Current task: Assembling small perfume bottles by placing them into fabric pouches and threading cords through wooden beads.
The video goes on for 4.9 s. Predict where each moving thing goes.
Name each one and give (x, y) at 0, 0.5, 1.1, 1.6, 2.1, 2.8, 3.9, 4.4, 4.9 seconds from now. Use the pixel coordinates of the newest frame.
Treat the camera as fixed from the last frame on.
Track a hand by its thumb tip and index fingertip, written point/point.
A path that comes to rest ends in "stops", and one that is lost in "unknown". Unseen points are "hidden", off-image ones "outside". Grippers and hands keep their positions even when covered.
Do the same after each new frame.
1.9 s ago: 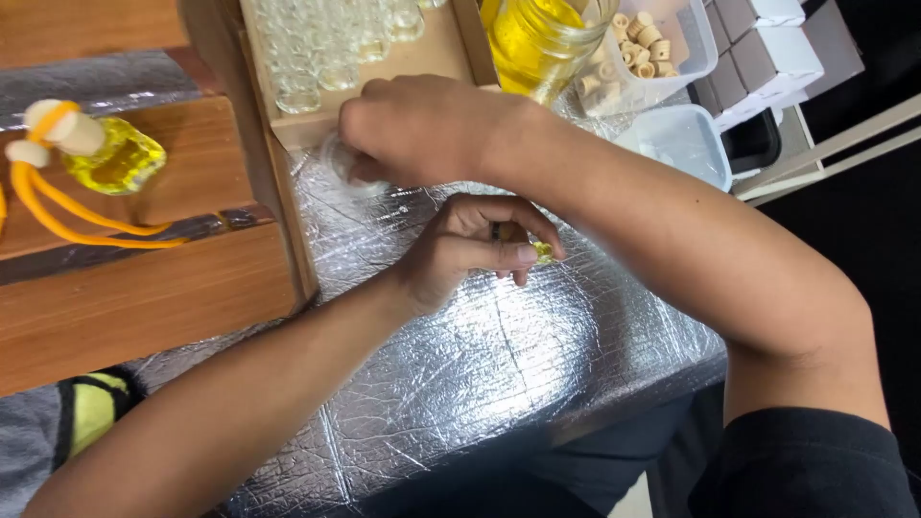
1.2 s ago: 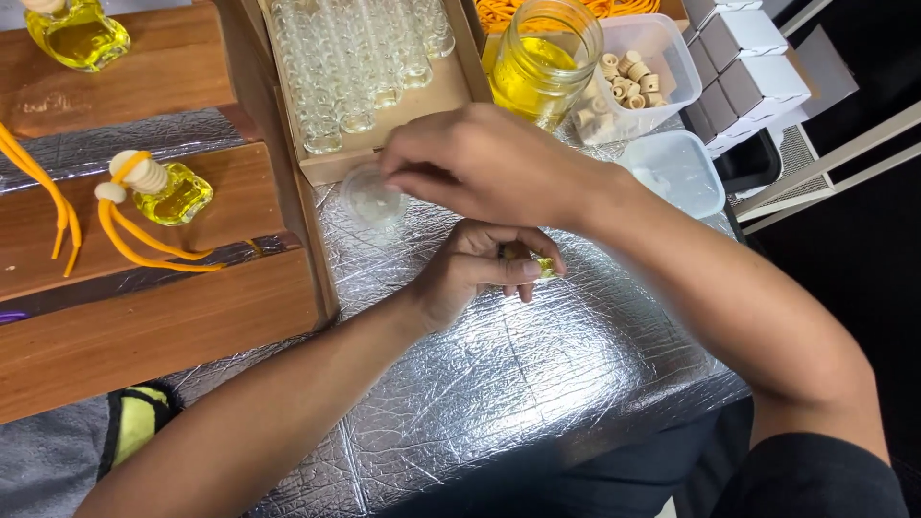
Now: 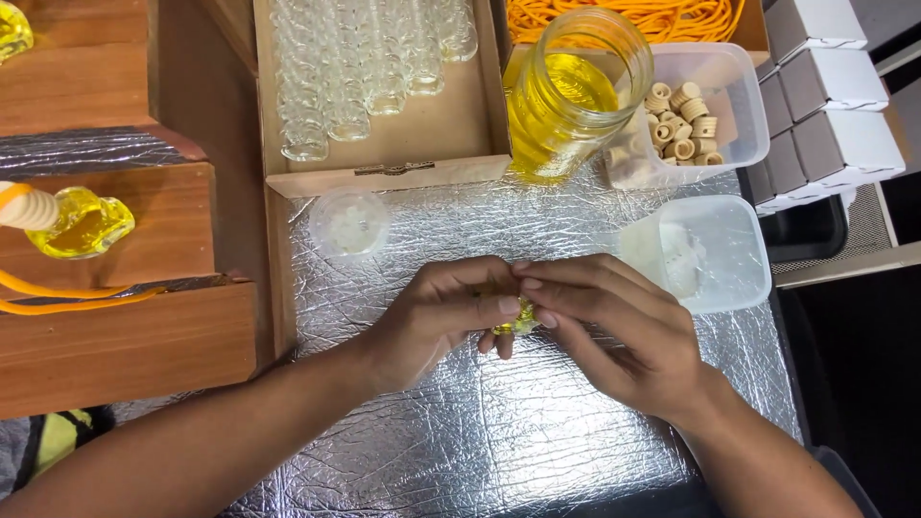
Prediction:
small glass bottle of yellow perfume: (517, 317) (503, 312) (513, 325) (514, 319) (523, 317) (530, 323) (540, 311) (516, 315) (492, 329)
gray cloth with lime-green trim: (46, 446) (46, 446) (46, 446) (46, 446) (46, 446) (46, 446) (46, 446) (46, 446) (36, 468)
tiny translucent plastic stopper: hidden hidden hidden (522, 295) (543, 290) (542, 303) hidden hidden hidden
left hand: (512, 313)/(521, 314) (507, 289)/(519, 293) (511, 301)/(527, 296) (507, 296)/(532, 290) (528, 332)/(564, 315) (535, 343)/(559, 340) (477, 291)/(491, 328) unknown
right hand: (540, 316)/(529, 295) (504, 352)/(522, 277) (488, 349)/(520, 285) (494, 347)/(525, 279) (497, 332)/(543, 282) (496, 345)/(502, 275) (512, 325)/(523, 273) (492, 344)/(488, 279) (473, 360)/(462, 301)

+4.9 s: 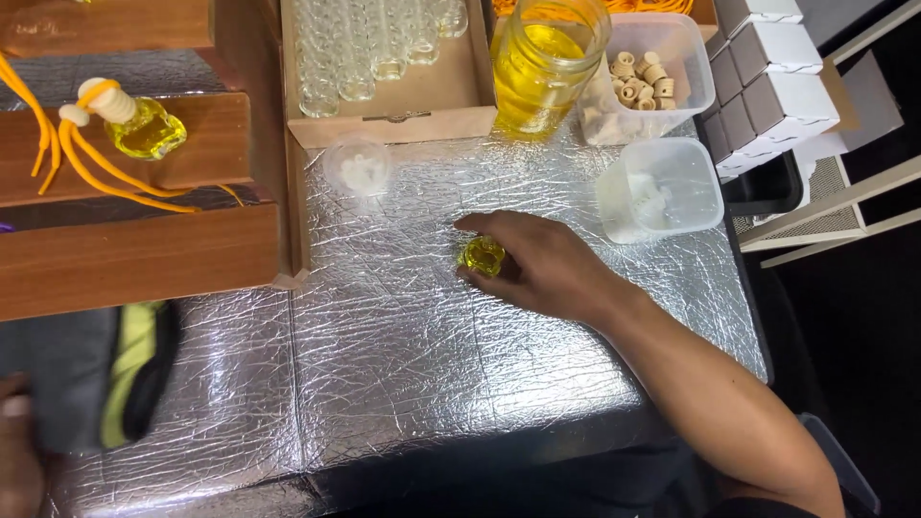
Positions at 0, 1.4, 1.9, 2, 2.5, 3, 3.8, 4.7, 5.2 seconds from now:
small glass bottle of yellow perfume: (482, 256) (473, 273) (455, 251) (464, 245) (483, 270) (470, 261) (465, 255) (460, 278) (460, 246)
gray cloth with lime-green trim: (79, 377) (483, 270) (473, 262) (472, 253) (479, 248) (472, 267) (463, 266) (467, 265) (470, 263)
left hand: (40, 405)/(56, 382) (442, 247)/(441, 203) (423, 240)/(394, 253) (420, 239)/(391, 251) (450, 267)/(448, 243) (457, 268)/(459, 260) (453, 258)/(454, 250) (448, 251)/(446, 270) (441, 235)/(446, 233)
right hand: (466, 285)/(456, 231) (450, 294)/(459, 244) (429, 272)/(451, 230) (438, 266)/(455, 216) (452, 273)/(457, 210) (441, 278)/(441, 200) (456, 275)/(452, 215) (452, 317)/(472, 249) (448, 283)/(477, 232)

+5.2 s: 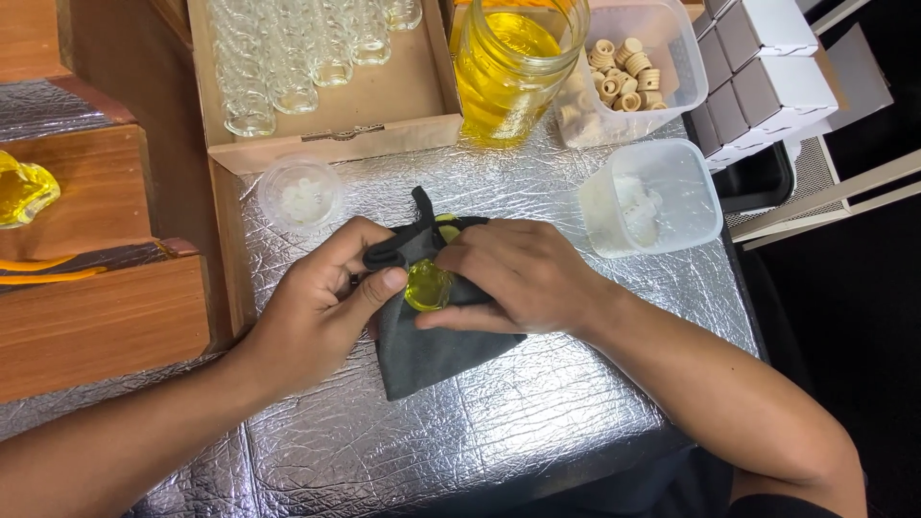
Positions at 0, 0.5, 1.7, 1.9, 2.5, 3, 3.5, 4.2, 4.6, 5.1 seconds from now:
small glass bottle of yellow perfume: (427, 286) (416, 280) (418, 288) (420, 286) (424, 258) (435, 281) (421, 274) (432, 284) stops
left hand: (403, 277)/(410, 270) (390, 256)/(399, 270) (388, 260)/(436, 259) (390, 270)/(434, 248) (403, 285)/(432, 251) (417, 295)/(424, 278) (397, 273)/(425, 254) (419, 306)/(440, 276) (419, 305)/(439, 263) (422, 307)/(427, 290)
right hand: (416, 329)/(446, 270) (426, 295)/(422, 271) (418, 292)/(420, 274) (416, 287)/(408, 273) (419, 293)/(408, 237) (416, 309)/(403, 242) (419, 298)/(409, 234) (433, 291)/(438, 253) (437, 283)/(421, 250) (426, 312)/(422, 268)

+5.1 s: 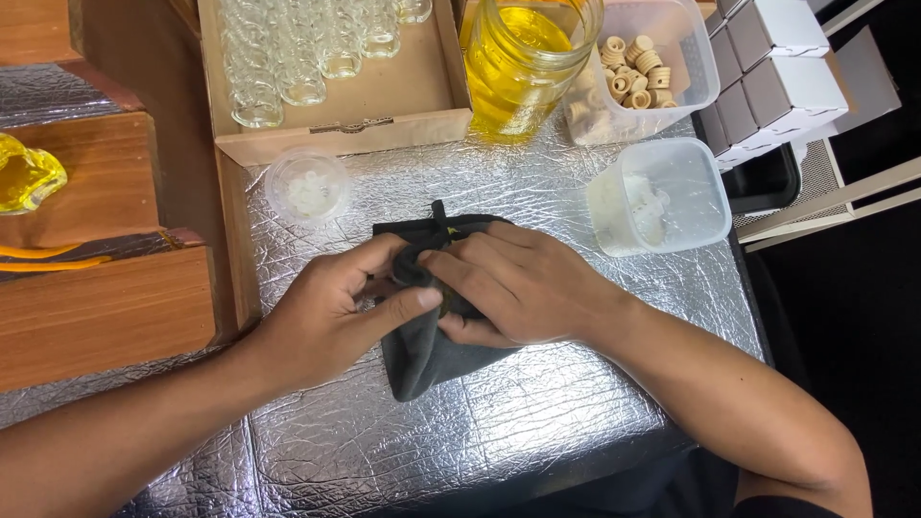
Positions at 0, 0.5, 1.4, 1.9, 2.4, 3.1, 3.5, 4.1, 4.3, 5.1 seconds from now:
small glass bottle of yellow perfume: (438, 283) (438, 286) (431, 317) (442, 291) (444, 281) (437, 288) (448, 288) (441, 307) (439, 307) (456, 315)
left hand: (430, 302)/(434, 286) (428, 302)/(434, 280) (414, 285)/(421, 281) (427, 305)/(431, 270) (425, 298)/(422, 281) (381, 263)/(417, 282) (426, 304)/(452, 258) (416, 286)/(435, 260) (419, 292)/(435, 260) (407, 292)/(431, 280)
right hand: (433, 308)/(430, 263) (434, 307)/(425, 263) (425, 348)/(421, 266) (425, 312)/(441, 255) (438, 313)/(436, 252) (432, 317)/(443, 254) (432, 312)/(437, 252) (419, 340)/(433, 274) (422, 348)/(431, 274) (438, 361)/(470, 291)

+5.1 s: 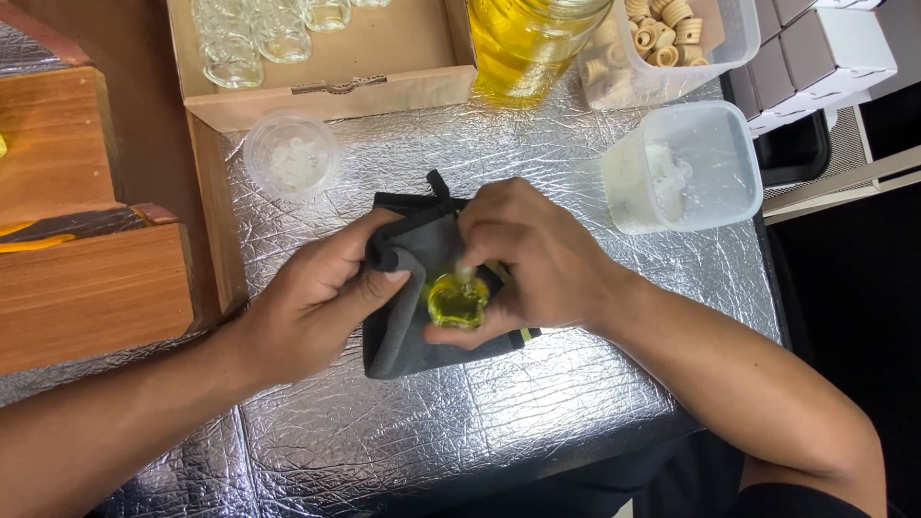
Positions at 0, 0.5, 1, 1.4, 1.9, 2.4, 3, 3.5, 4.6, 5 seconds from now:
small glass bottle of yellow perfume: (458, 299) (478, 298) (493, 208) (486, 179) (447, 187) (453, 147) (448, 149) stops
gray cloth with lime-green trim: (436, 288) (436, 288) (444, 285) (454, 287) (442, 353) (451, 361) (361, 500) outside (81, 449) (81, 449)
tiny translucent plastic stopper: (465, 269) (488, 259) (508, 170) (504, 154) hidden hidden hidden hidden hidden hidden
left hand: (404, 276)/(430, 262) (418, 357)/(457, 270) (397, 268)/(406, 197) (434, 323)/(463, 303) (436, 366)/(427, 379) (470, 383)/(483, 336) (401, 513)/(444, 424) outside/(169, 440) (492, 368)/(557, 305) (486, 374)/(540, 302)
right hand: (438, 348)/(473, 273) (457, 357)/(494, 259) (459, 242)/(510, 176) (461, 210)/(529, 152) (439, 210)/(451, 181) (460, 174)/(461, 141) (478, 171)/(460, 141) (471, 168)/(459, 137) (640, 155)/(670, 131) (648, 60)/(663, 83)

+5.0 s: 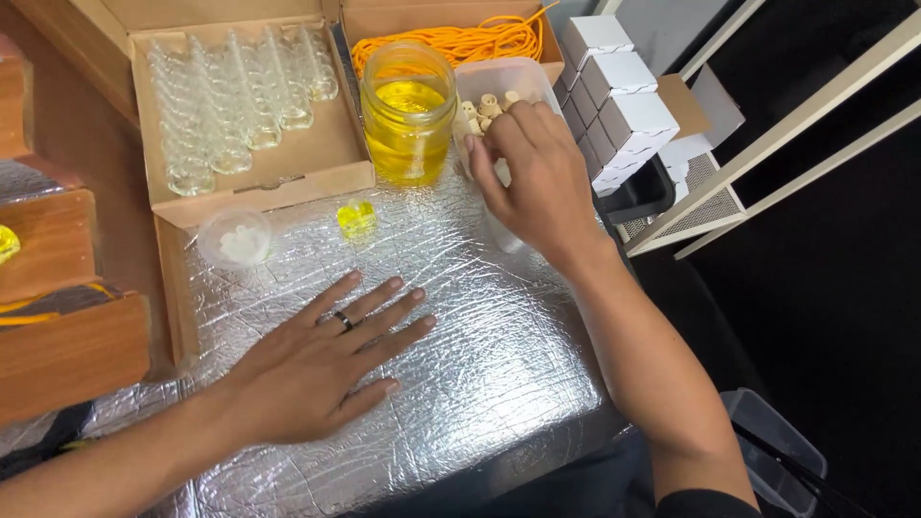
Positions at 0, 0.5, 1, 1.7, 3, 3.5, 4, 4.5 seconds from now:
small wooden bottle cap: hidden hidden hidden (376, 217) (353, 294) stops
left hand: (399, 389)/(432, 321) (394, 388)/(421, 318) (396, 388)/(419, 321) (340, 309)/(356, 271) (346, 297)/(358, 275) (344, 297)/(358, 267) (339, 295)/(363, 272) (352, 304)/(366, 271)
right hand: (471, 144)/(488, 157) (489, 98)/(492, 92) (481, 116)/(462, 97) (385, 237)/(379, 212) (352, 314)/(347, 281) (356, 310)/(350, 280) stops

